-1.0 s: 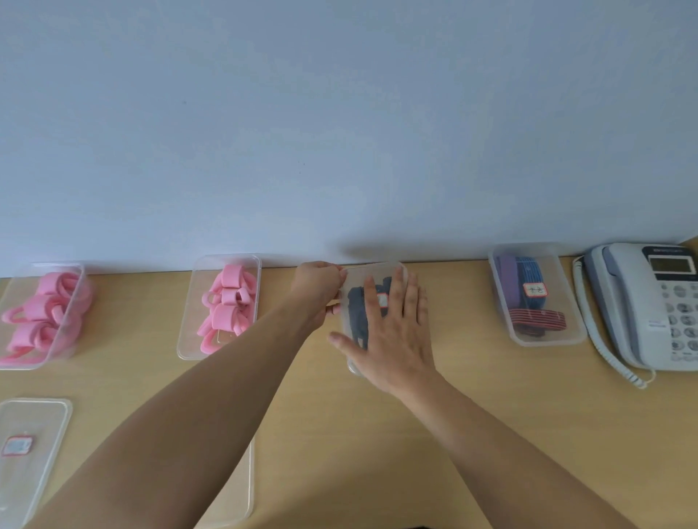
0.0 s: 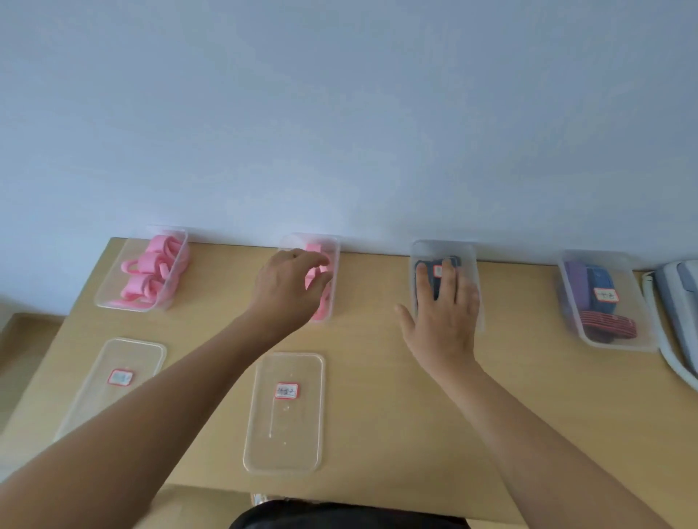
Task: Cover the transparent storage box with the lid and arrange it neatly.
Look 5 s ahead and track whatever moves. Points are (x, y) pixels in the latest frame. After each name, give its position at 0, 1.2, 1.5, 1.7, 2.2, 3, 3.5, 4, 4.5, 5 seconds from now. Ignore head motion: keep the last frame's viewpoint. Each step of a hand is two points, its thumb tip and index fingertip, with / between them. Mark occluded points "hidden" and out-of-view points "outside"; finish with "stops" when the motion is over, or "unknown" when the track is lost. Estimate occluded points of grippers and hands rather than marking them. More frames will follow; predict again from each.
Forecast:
transparent plastic lid with red-bordered label: (286, 411) (294, 281) (300, 276) (301, 277) (304, 279) (299, 288) (302, 283) stops
transparent plastic lid with red-bordered label: (112, 393) (112, 393) (112, 393) (112, 393) (112, 393) (112, 393) (112, 393) (112, 393) (112, 393) (95, 387)
left hand: (324, 273)/(323, 264) (259, 261)/(265, 275) (279, 263)/(275, 268) (278, 264)/(278, 269) (281, 269)/(277, 271) (278, 277)/(288, 240) (281, 263)/(289, 232) (196, 261)/(201, 244) (50, 338)/(56, 316) (48, 328)/(60, 313)
right hand: (397, 308)/(426, 270) (260, 287)/(297, 257) (263, 276)/(307, 248) (265, 277)/(307, 245) (267, 278)/(303, 250) (255, 296)/(295, 262) (257, 299)/(294, 262) (254, 293)/(283, 260) (51, 397)/(112, 347) (38, 404)/(89, 355)

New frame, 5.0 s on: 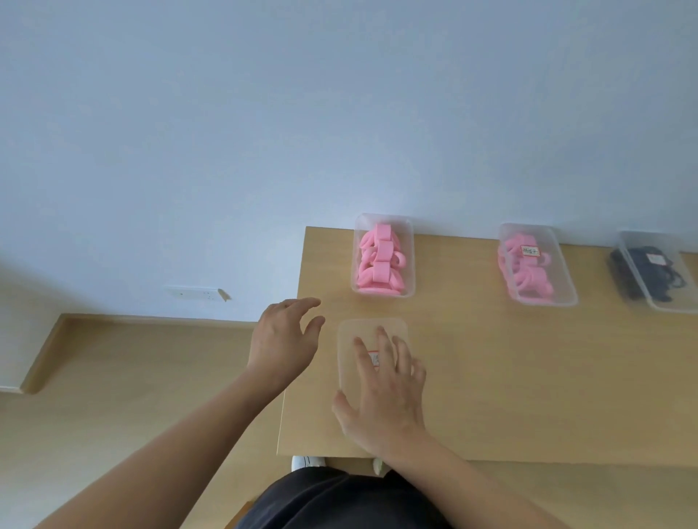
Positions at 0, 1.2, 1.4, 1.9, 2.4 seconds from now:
transparent plastic lid with red-bordered label: (374, 374) (383, 260) stops
left hand: (319, 316)/(316, 302) (360, 240)/(356, 214) (359, 241)/(355, 217) (354, 244)/(350, 218) (349, 248)/(347, 222)
right hand: (339, 392)/(357, 342) (349, 258)/(376, 227) (349, 258)/(376, 230) (351, 251)/(378, 239) (350, 249)/(375, 235)

